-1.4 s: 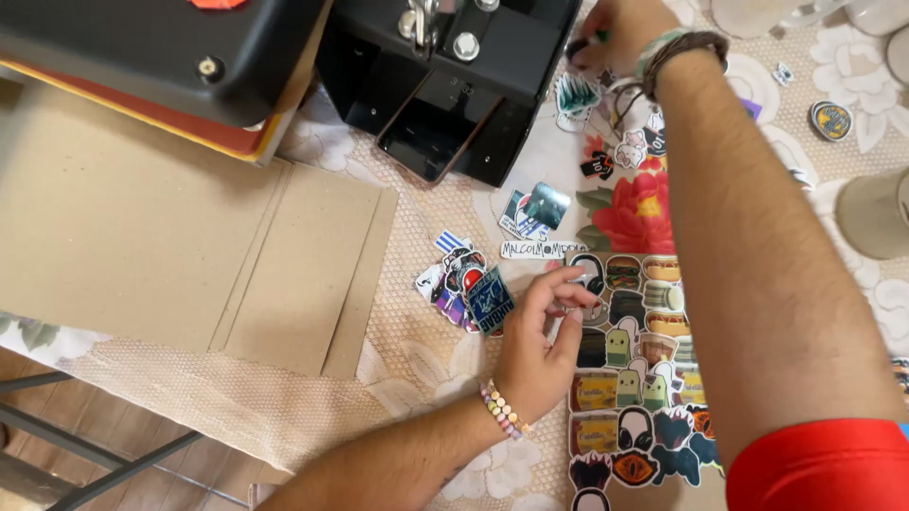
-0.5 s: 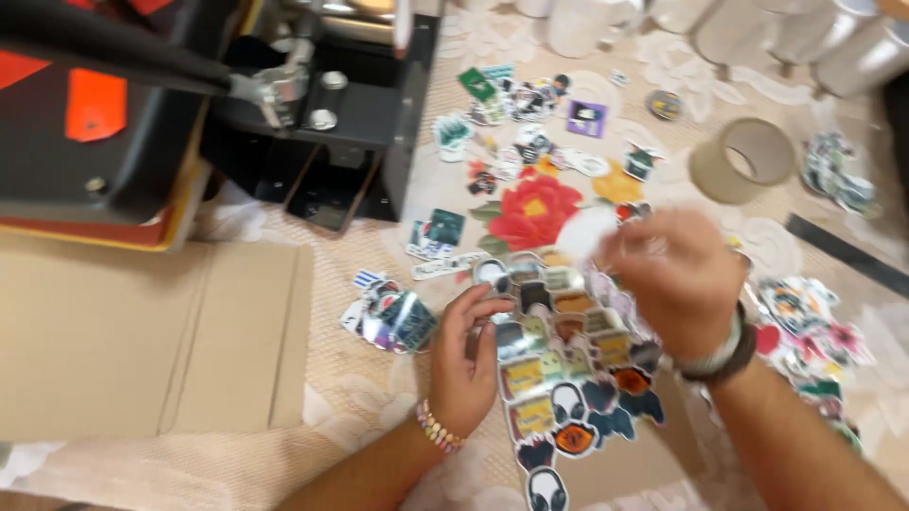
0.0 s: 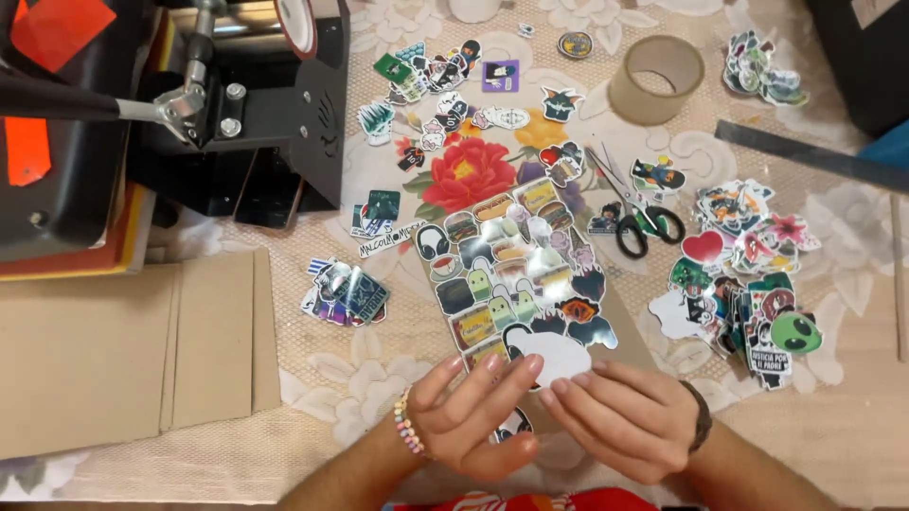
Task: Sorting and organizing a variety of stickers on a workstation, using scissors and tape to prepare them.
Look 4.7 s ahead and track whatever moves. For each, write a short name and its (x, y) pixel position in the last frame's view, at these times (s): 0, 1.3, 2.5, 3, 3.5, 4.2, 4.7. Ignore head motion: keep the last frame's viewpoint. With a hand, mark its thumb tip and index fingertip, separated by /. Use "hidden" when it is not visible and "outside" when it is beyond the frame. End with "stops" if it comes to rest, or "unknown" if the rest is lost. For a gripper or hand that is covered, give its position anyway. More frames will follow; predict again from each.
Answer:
black flaming heart sticker: (551, 358) (559, 352) (533, 407) (531, 408) (531, 410) stops
left hand: (531, 448)/(530, 434) (521, 346)/(537, 309) (500, 421)/(514, 355) (502, 420)/(511, 351) (501, 421)/(513, 350) (506, 378)/(522, 328) (524, 383)/(536, 333)
right hand: (568, 419)/(549, 397) (591, 349)/(582, 341) (552, 407)/(546, 355) (550, 405)/(538, 351) (537, 404)/(547, 365) (554, 357)/(536, 347) (561, 349)/(541, 335)

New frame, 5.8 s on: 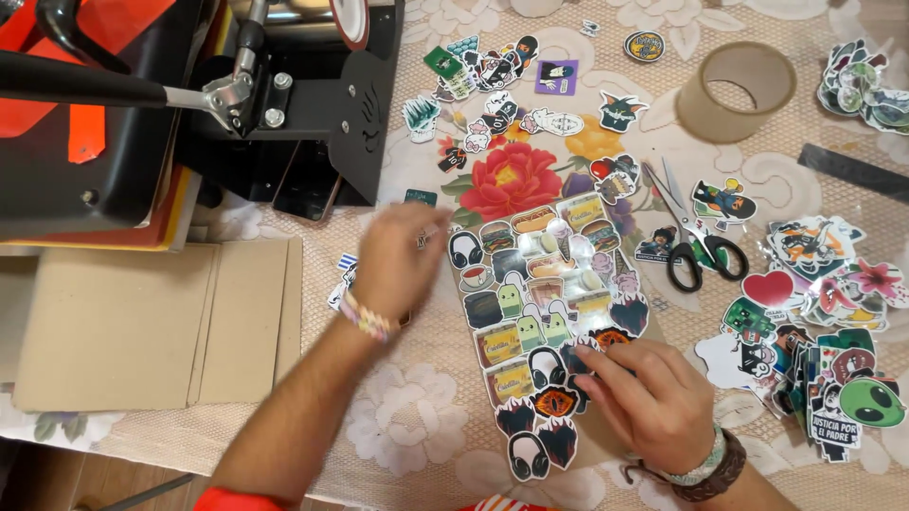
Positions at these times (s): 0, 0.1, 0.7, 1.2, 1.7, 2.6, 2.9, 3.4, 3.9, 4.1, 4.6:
green and white forest sticker: (420, 115) (420, 115) (439, 105) (454, 96) (485, 143) stops
dark blue lettered sticker: (391, 299) (391, 299) (391, 299) (391, 299) (391, 299) (391, 299) (391, 300) (398, 249) (402, 286) stops
left hand: (448, 223)/(453, 217) (420, 186)/(424, 187) (417, 120)/(418, 123) (438, 95)/(444, 107) (404, 132)/(434, 115) (412, 177)/(436, 161) (372, 317)/(383, 269) (387, 257)/(390, 228) (455, 205)/(459, 185) (505, 146)/(474, 95) (523, 210)/(519, 202)
right hand: (581, 373)/(582, 346) (584, 366)/(585, 341) (592, 361)/(590, 341) (591, 361)/(591, 339) (643, 327)/(691, 309) (632, 334)/(671, 310) (621, 339)/(654, 312) (621, 335)/(654, 310) (613, 341)/(645, 310) (618, 344)/(646, 311) (589, 213)/(598, 155)

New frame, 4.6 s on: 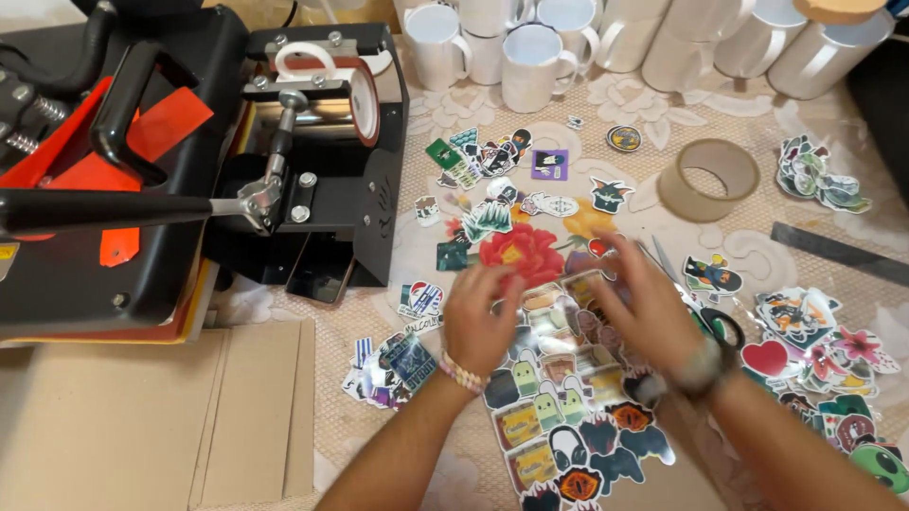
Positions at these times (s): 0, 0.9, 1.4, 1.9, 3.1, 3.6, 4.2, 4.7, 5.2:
left hand: (525, 281)/(521, 273) (482, 257)/(489, 265) (481, 255)/(488, 263) (480, 253)/(486, 262) (483, 251)/(490, 260) (484, 255)/(490, 262) (480, 255)/(482, 267) (474, 254)/(477, 264) (519, 287)/(514, 290)
right hand: (588, 285)/(592, 232) (527, 173)/(507, 131) (496, 165)/(473, 121) (483, 170)/(455, 129) (604, 199)/(581, 138) (627, 202)/(620, 141) (813, 284)/(844, 221) (828, 427)/outside (859, 347)/outside

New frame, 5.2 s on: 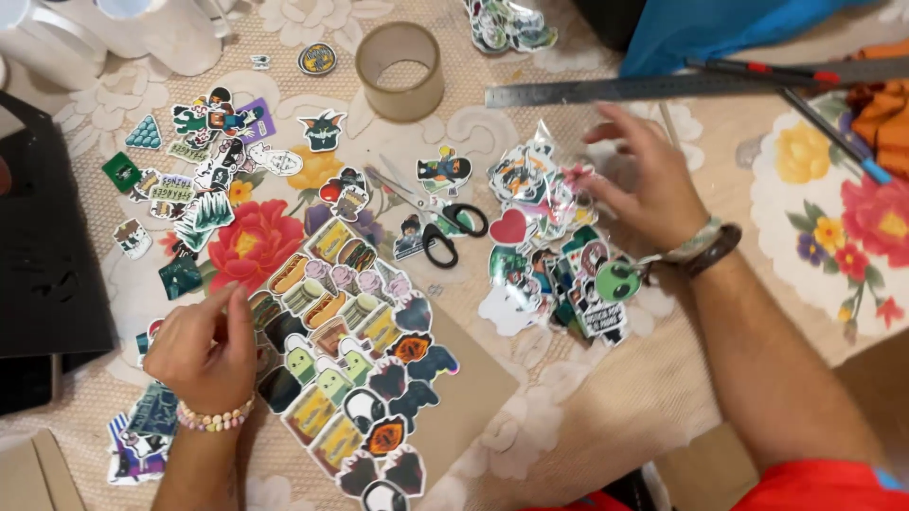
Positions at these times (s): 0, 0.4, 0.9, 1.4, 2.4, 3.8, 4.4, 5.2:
green tea bag sticker: hidden hidden hidden hidden hidden (410, 167) (427, 414) (397, 495)
black-handled scissors: (430, 214) (432, 215) (434, 215) (426, 220) (414, 50) (405, 58) stops
left hand: (237, 284)/(235, 290) (502, 198)/(498, 163) (424, 212)/(421, 174) (393, 225)/(393, 215) (380, 73)/(373, 29) (410, 186)/(397, 171) (416, 443)/(443, 404) outside/(380, 374)
right hand: (575, 182)/(595, 105) (569, 183)/(609, 102) (558, 208)/(595, 120) (570, 200)/(600, 115) (578, 191)/(619, 110) (574, 186)/(597, 124) (465, 497)/(438, 443) (439, 411)/(431, 371)

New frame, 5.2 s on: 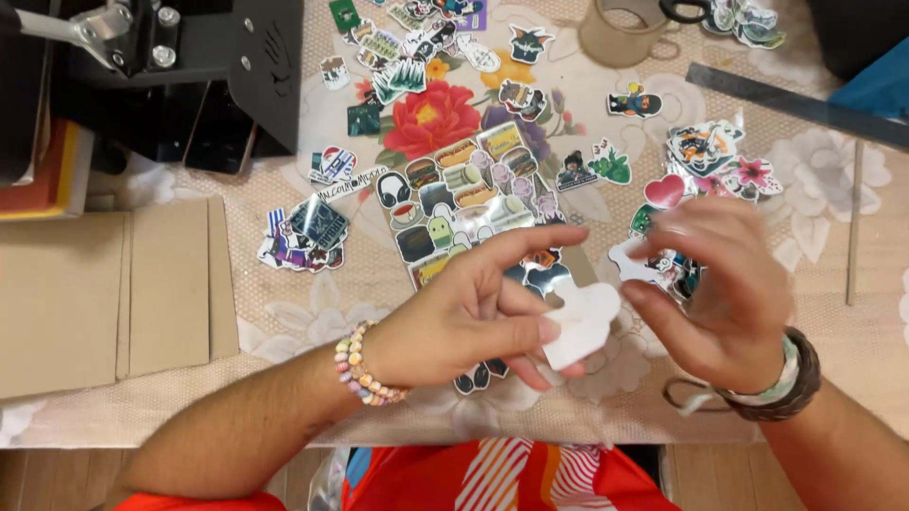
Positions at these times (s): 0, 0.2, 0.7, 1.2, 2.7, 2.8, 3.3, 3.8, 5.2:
green tea bag sticker: (581, 325) (588, 335) (562, 319) (521, 337) (518, 345) (517, 345) hidden hidden (477, 261)
sticker-covered cardboard sheet: (486, 255) (486, 255) (486, 255) (486, 255) (486, 255) (486, 255) (486, 255) (486, 255) (540, 125)
left hand: (560, 334)/(585, 235) (557, 335)/(581, 215) (432, 294)/(440, 270) (435, 321)/(443, 309) (504, 424)/(515, 369) (503, 422)/(515, 369) (528, 419)/(563, 337) (523, 430)/(566, 334) (406, 205)/(397, 173)
right hand: (627, 282)/(669, 232) (599, 298)/(587, 288) (576, 308)/(570, 278) (533, 332)/(531, 304) (528, 336)/(539, 305) (523, 335)/(540, 305) (591, 307)/(606, 276) (565, 253)/(572, 216) (632, 197)/(647, 168)

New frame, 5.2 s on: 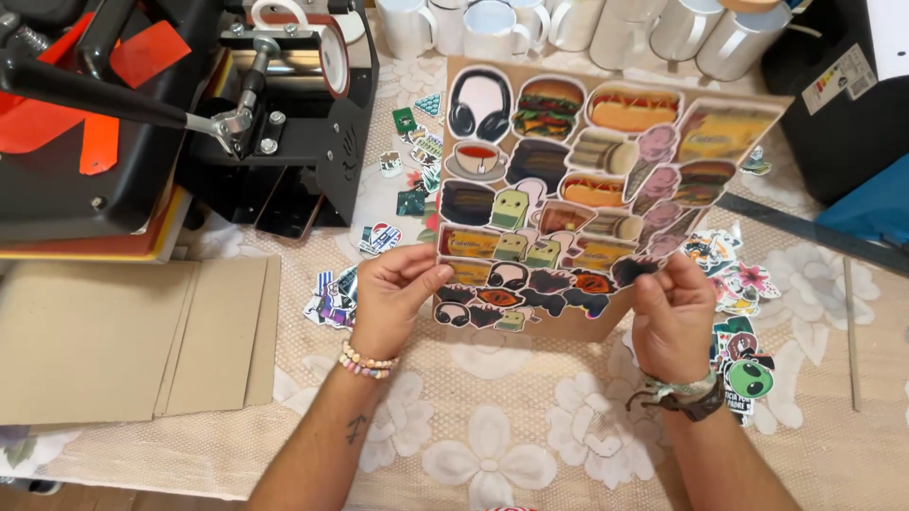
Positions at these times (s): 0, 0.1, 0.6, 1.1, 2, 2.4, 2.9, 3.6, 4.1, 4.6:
sticker-covered cardboard sheet: (568, 213) (562, 222) (573, 234) (517, 286) (329, 333) (397, 343) (479, 317) (490, 329) (501, 325) (504, 309)
dark teal square sticker: hidden hidden hidden hidden (545, 246) (545, 247) (551, 241) (607, 243) (605, 251) hidden
left hand: (452, 269)/(447, 241) (448, 272)/(443, 245) (471, 297)/(475, 274) (434, 260)/(425, 230) (330, 237)/(338, 211) (353, 244)/(355, 215) (399, 244)/(395, 231) (412, 256)/(392, 233) (438, 262)/(418, 240) (432, 257)/(427, 245)
right hand: (647, 280)/(660, 256) (626, 284)/(640, 259) (640, 294)/(652, 276) (589, 299)/(592, 279) (591, 288)/(594, 269) (545, 259)/(545, 232) (547, 255)/(551, 239) (613, 250)/(629, 232) (600, 257)/(629, 243) (578, 269)/(578, 256)

